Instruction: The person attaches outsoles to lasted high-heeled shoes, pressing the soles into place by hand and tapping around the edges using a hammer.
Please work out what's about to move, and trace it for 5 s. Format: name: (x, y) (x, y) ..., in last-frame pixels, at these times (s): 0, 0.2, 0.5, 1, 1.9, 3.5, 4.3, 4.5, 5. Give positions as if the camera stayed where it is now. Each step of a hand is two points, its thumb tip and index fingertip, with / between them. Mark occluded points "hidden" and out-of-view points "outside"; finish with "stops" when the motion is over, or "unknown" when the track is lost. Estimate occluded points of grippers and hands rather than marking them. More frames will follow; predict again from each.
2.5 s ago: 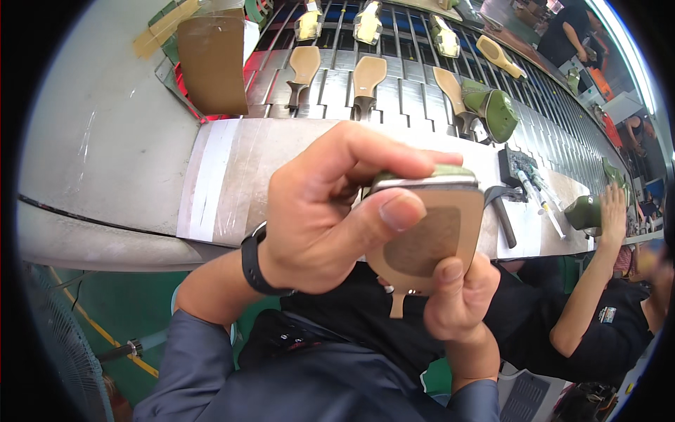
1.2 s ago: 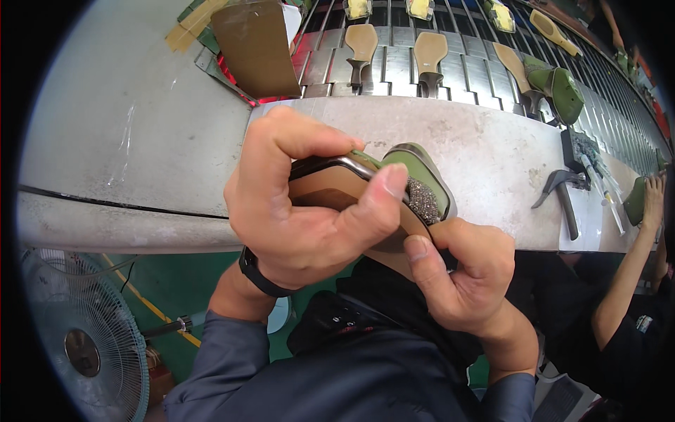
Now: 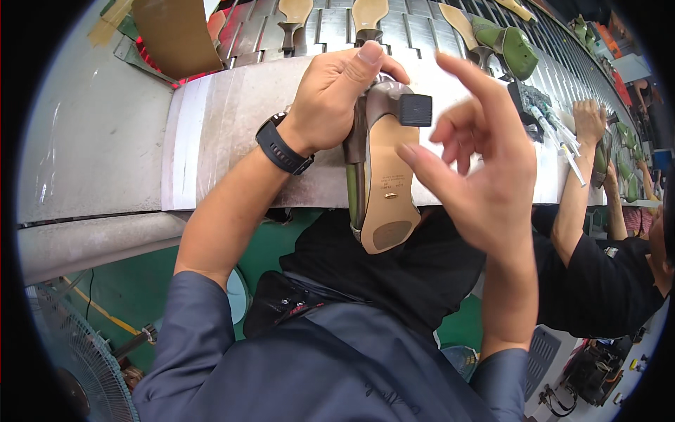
high-heeled shoe on green last: (364, 164) (358, 163) (353, 153) (342, 153) (386, 150) (395, 142) (395, 145) (396, 139) (411, 140)
tan outsole with metallic heel: (390, 174) (385, 170) (375, 170) (361, 165) (420, 164) (402, 174) (394, 180) (394, 178) (424, 164)
left hand: (372, 36)/(407, 78) (356, 44)/(398, 82) (317, 36)/(400, 94) (309, 44)/(401, 93) (420, 50)/(415, 73) (374, 200)/(386, 149) (379, 203)/(391, 159) (387, 203)/(390, 152) (434, 155)/(440, 80)
right hand: (419, 139)/(438, 78) (403, 137)/(403, 99) (402, 173)/(411, 133) (394, 144)/(384, 112) (398, 93)/(399, 94) (407, 173)/(409, 112) (402, 176)/(409, 119) (403, 167)/(415, 108) (512, 150)/(513, 121)

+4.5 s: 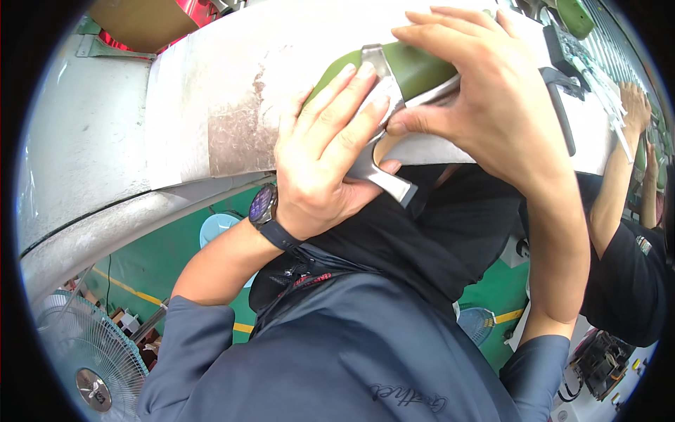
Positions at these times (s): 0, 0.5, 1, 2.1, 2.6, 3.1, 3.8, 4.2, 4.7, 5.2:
high-heeled shoe on green last: (395, 76) (417, 78) (428, 75) (427, 77) (418, 81) (410, 82) (424, 81) outside (441, 29) (352, 75)
tan outsole with metallic heel: (395, 129) (438, 109) (457, 102) (445, 99) (438, 107) (435, 104) (453, 97) outside (575, 109) (406, 97)
dark cobbler's hammer: (557, 95) (551, 85) (536, 127) (527, 134) (475, 181) (470, 182) (554, 42) (545, 92) hidden (511, 226)
left hand: (391, 160)/(387, 93) (451, 98)/(452, 2) (453, 113)/(477, 12) (442, 39)/(444, 17) (451, 40)/(447, 18) (454, 36)/(443, 37) (454, 95)/(442, 22) unknown
right hand: (408, 113)/(418, 35) (549, 102)/(549, 66) (537, 87)/(520, 72) (491, 115)/(510, 84) (424, 160)/(444, 125) (428, 151)/(449, 120) (533, 14)/(519, 12) (535, 54)/(522, 50) unknown

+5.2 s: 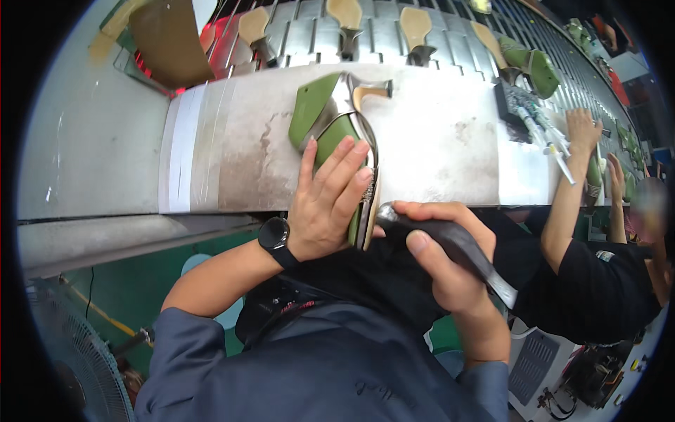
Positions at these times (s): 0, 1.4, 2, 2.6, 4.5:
high-heeled shoe on green last: (340, 142) (343, 152) (353, 167) (358, 176) (341, 16)
tan outsole with metallic heel: (374, 158) (379, 146) (379, 144) (386, 151) hidden
dark cobbler's hammer: (448, 241) (450, 268) (448, 135) (439, 120) (451, 139)
tan outsole with metallic heel: (490, 47) (490, 47) (490, 47) (490, 47) (504, 39)
left hand: (386, 218)/(371, 161) (376, 208)/(370, 174) (375, 217)/(375, 192) (379, 232)/(381, 198) (400, 142)/(400, 119)
right hand: (410, 237)/(409, 210) (405, 267)/(405, 236) (412, 113)/(402, 113) (394, 93)/(392, 101) (496, 58)/(502, 48)

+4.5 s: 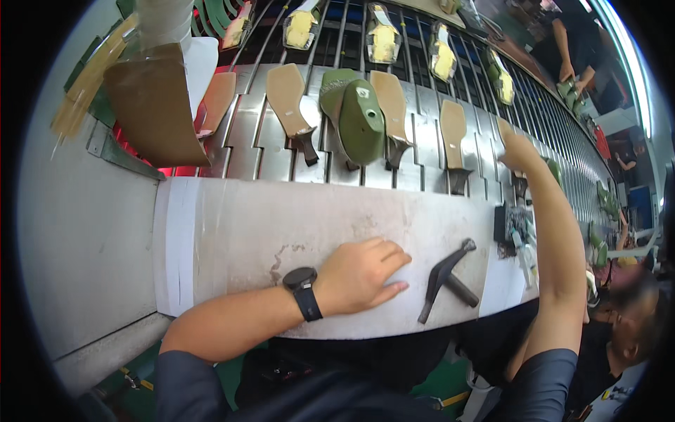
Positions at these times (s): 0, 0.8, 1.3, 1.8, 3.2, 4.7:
high-heeled shoe on green last: (502, 80) (502, 80) (500, 72) (355, 276) (273, 274) (319, 398)
tan outsole with metallic heel: (510, 146) (507, 66) (492, 70) (427, 318) (394, 340) outside
left hand: (401, 280)/(404, 256) (384, 299)/(394, 265) (379, 290)/(387, 266) (350, 266)/(376, 278) (207, 247)/(274, 179) outside/(425, 394)
right hand: (495, 155)/(502, 141) (511, 85)/(517, 76) (497, 87)/(513, 78) (421, 266)/(378, 257) (403, 357)/(409, 341) outside/(341, 408)

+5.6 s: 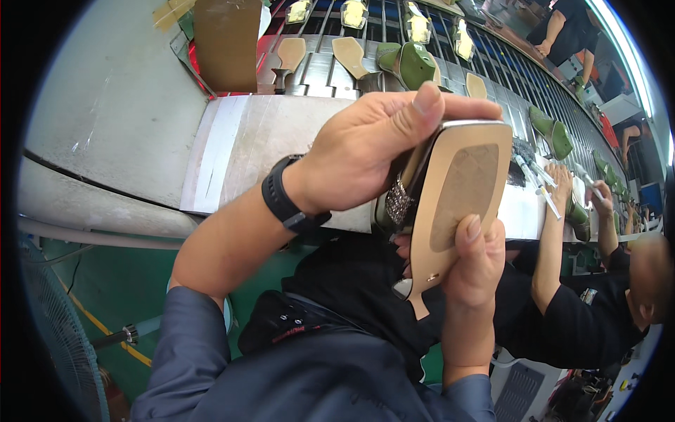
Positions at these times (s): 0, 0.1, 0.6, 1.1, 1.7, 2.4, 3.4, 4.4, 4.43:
high-heeled shoe on green last: (399, 195) (408, 193) (421, 184) (419, 165) (365, 194) (359, 185) (367, 191) (374, 189) (374, 188)
tan outsole with metallic heel: (451, 206) (463, 198) (473, 184) (425, 225) (335, 228) (317, 211) (395, 193) stops
left hand: (442, 82)/(486, 110) (450, 91)/(487, 101) (472, 123)/(487, 91) (402, 173)/(433, 151) (336, 144)/(321, 137) (357, 191)/(315, 126) (375, 106)/(382, 106) (393, 94)/(420, 141) (396, 98)/(420, 141)
right hand: (474, 206)/(429, 196) (488, 193)/(429, 192) (497, 168)/(450, 170) (446, 246)/(424, 247) (361, 245)/(366, 247) (353, 235)/(364, 239) (419, 263)/(421, 247) (421, 178)/(424, 155) (420, 177)/(423, 154)

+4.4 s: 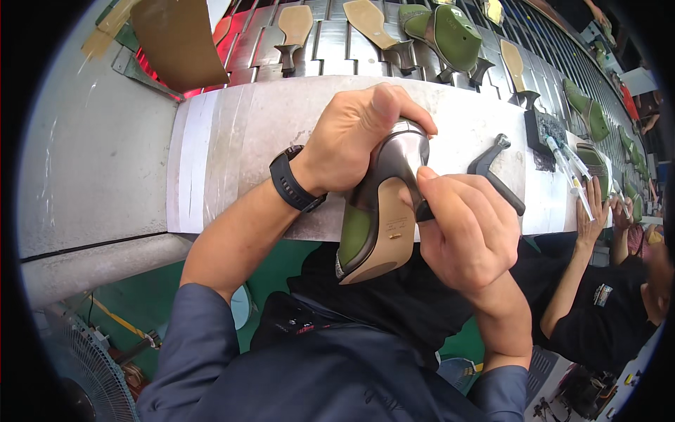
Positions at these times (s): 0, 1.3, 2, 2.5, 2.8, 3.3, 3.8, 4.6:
dark cobbler's hammer: (491, 169) (491, 169) (491, 169) (491, 169) (491, 169) (491, 169) (493, 179) (495, 195)
high-heeled shoe on green last: (364, 211) (398, 197) (398, 200) (370, 175) (377, 178) (373, 180) (380, 176) (412, 165)
tan outsole with metallic heel: (392, 222) (437, 208) (436, 207) (393, 144) (380, 212) (369, 216) (375, 217) (421, 187)
left hand: (384, 85)/(428, 130) (457, 76)/(451, 111) (456, 75)/(449, 109) (336, 132)/(323, 93) (367, 238)/(366, 179) (366, 235)/(364, 187) (387, 241)/(366, 177) (434, 159)/(437, 114)
right hand: (427, 188)/(431, 165) (421, 147)/(428, 135) (424, 164)/(419, 152) (387, 161)/(412, 120) (385, 212)/(390, 159) (393, 204)/(384, 162) (390, 204)/(389, 149) (489, 177)/(493, 151)

